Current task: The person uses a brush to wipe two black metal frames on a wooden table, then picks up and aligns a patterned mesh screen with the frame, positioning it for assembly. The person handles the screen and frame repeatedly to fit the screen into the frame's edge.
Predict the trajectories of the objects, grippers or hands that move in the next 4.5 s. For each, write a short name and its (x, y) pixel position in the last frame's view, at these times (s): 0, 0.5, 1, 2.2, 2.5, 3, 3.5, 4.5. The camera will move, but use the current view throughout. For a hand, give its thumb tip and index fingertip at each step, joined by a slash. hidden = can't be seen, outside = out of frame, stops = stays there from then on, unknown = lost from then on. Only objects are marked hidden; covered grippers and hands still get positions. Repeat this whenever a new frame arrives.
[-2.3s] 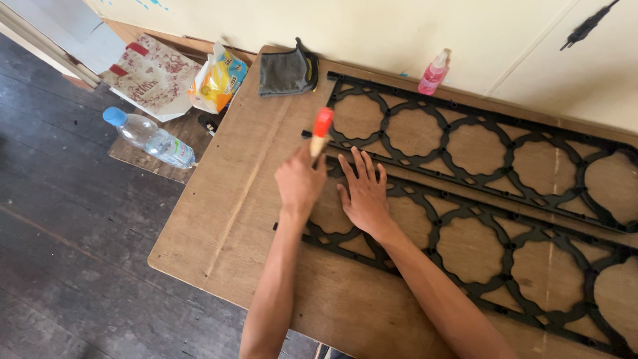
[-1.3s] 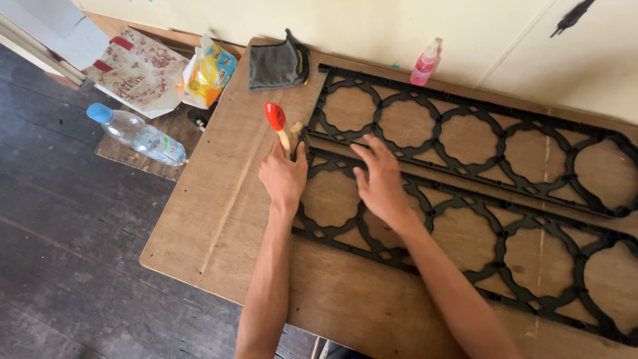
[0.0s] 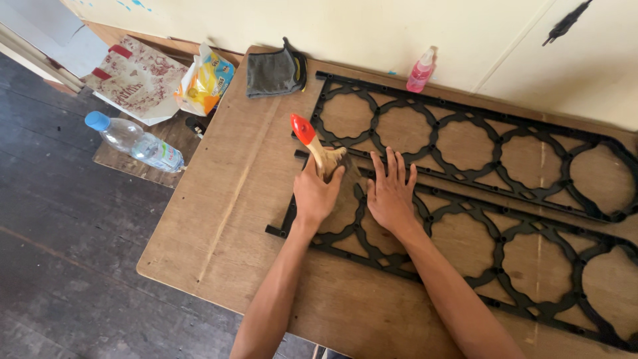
paintbrush with red-tipped wooden handle: (323, 157) (320, 156) (287, 152) (282, 214) (301, 232) (280, 223) (284, 232) (253, 219)
left hand: (339, 165)/(326, 146) (335, 164)/(321, 145) (303, 155)/(289, 143) (292, 226)/(278, 205) (311, 249)/(300, 227) (293, 234)/(281, 226) (283, 233)/(275, 214) (266, 225)/(253, 222)
right hand: (370, 182)/(375, 153) (370, 181)/(375, 154) (369, 179)/(374, 153) (348, 189)/(349, 160) stops

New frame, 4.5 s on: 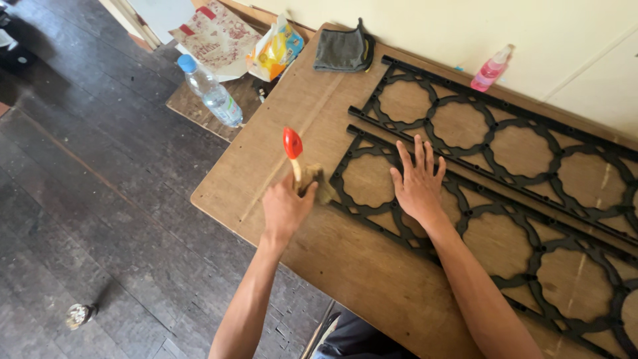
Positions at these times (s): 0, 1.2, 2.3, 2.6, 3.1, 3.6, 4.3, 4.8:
paintbrush with red-tipped wooden handle: (302, 175) (344, 131) (342, 112) (342, 114) (327, 107) (425, 119) (492, 129) (509, 133)
left hand: (313, 183)/(302, 178) (354, 138)/(343, 134) (355, 123)/(343, 120) (359, 126)/(344, 120) (350, 111)/(338, 107) (429, 113)/(433, 116) (501, 135)/(482, 133) (528, 158)/(506, 132)
right hand: (393, 171)/(400, 143) (393, 171)/(400, 143) (394, 171)/(402, 143) (395, 170)/(403, 143) (396, 169)/(405, 142) (496, 181)/(499, 176) (553, 232)/(599, 211) (624, 240)/outside

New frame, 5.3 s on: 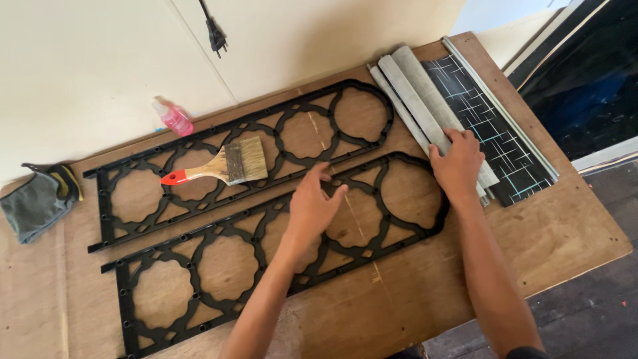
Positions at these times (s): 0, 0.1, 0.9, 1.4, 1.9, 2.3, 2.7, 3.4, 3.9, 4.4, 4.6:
patterned black and grey fabric screen with rods: (431, 122) (431, 120) (430, 109) (364, 131) (350, 155) (354, 159) (354, 156) (344, 149) (333, 132) (333, 133) (337, 143)
left hand: (344, 188)/(323, 162) (348, 191)/(329, 166) (352, 194)/(339, 169) (360, 181)/(356, 163) (346, 185)/(341, 183) (342, 186)/(337, 183) (334, 182)/(330, 180) (314, 173)/(313, 172) (301, 170)/(298, 165) (301, 169)/(287, 153) (315, 176)/(315, 167)
right hand: (431, 147)/(446, 129) (433, 146)/(447, 131) (434, 134)/(449, 124) (377, 157)/(374, 147) (356, 176)/(354, 163) (365, 174)/(362, 162) (369, 166)/(360, 171) (378, 161)/(368, 165) (391, 152)/(385, 146) (380, 164)/(377, 154) (361, 177)/(359, 168)

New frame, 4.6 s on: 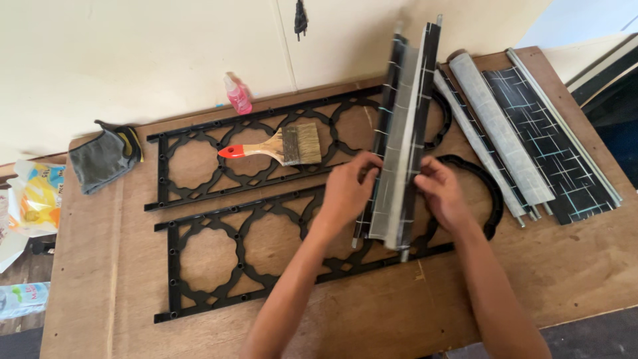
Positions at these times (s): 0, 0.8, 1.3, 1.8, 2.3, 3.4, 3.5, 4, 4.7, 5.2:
patterned black and grey fabric screen with rods: (401, 140) (437, 106) (519, 95) (540, 94) (506, 96) (512, 103) (520, 104) (511, 104) (435, 108) (503, 100)
left hand: (375, 169)/(376, 161) (370, 145)/(365, 124) (430, 110)/(431, 91) (447, 111)/(449, 89) (425, 116)/(424, 95) (428, 131)/(431, 108) (428, 133)/(433, 111) (416, 127)/(418, 104) (357, 138)/(357, 115) (414, 128)/(414, 106)
right hand: (418, 177)/(415, 168) (478, 157)/(482, 148) (544, 162)/(556, 146) (568, 156)/(585, 138) (540, 157)/(553, 139) (533, 176)/(540, 170) (534, 178)/(540, 169) (524, 183)/(531, 175) (454, 191)/(457, 180) (522, 177)/(527, 170)

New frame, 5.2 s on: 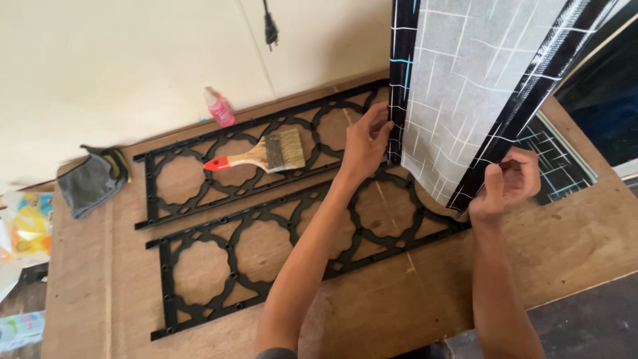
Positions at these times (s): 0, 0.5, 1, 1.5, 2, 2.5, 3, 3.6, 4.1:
patterned black and grey fabric screen with rods: (471, 90) (485, 90) (490, 95) (489, 93) (486, 92) (481, 101) (490, 106) stops
left hand: (390, 123)/(389, 103) (403, 118)/(404, 97) (409, 137)/(414, 115) (407, 139)/(412, 119) (410, 137)/(413, 115) stops
right hand: (495, 162)/(499, 155) (501, 161)/(507, 153) (497, 159)/(502, 153) (495, 160)/(502, 152) (489, 159)/(495, 153) (483, 182)/(491, 171) (467, 205)/(479, 191) (465, 212)/(476, 198) (453, 221)/(467, 208)

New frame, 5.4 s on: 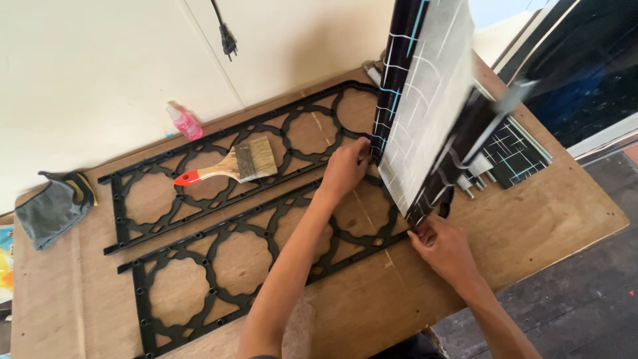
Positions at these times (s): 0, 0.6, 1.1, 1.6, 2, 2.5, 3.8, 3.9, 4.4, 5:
patterned black and grey fabric screen with rods: (435, 100) (461, 99) (461, 98) (455, 95) (454, 96) (448, 98) (453, 105) stops

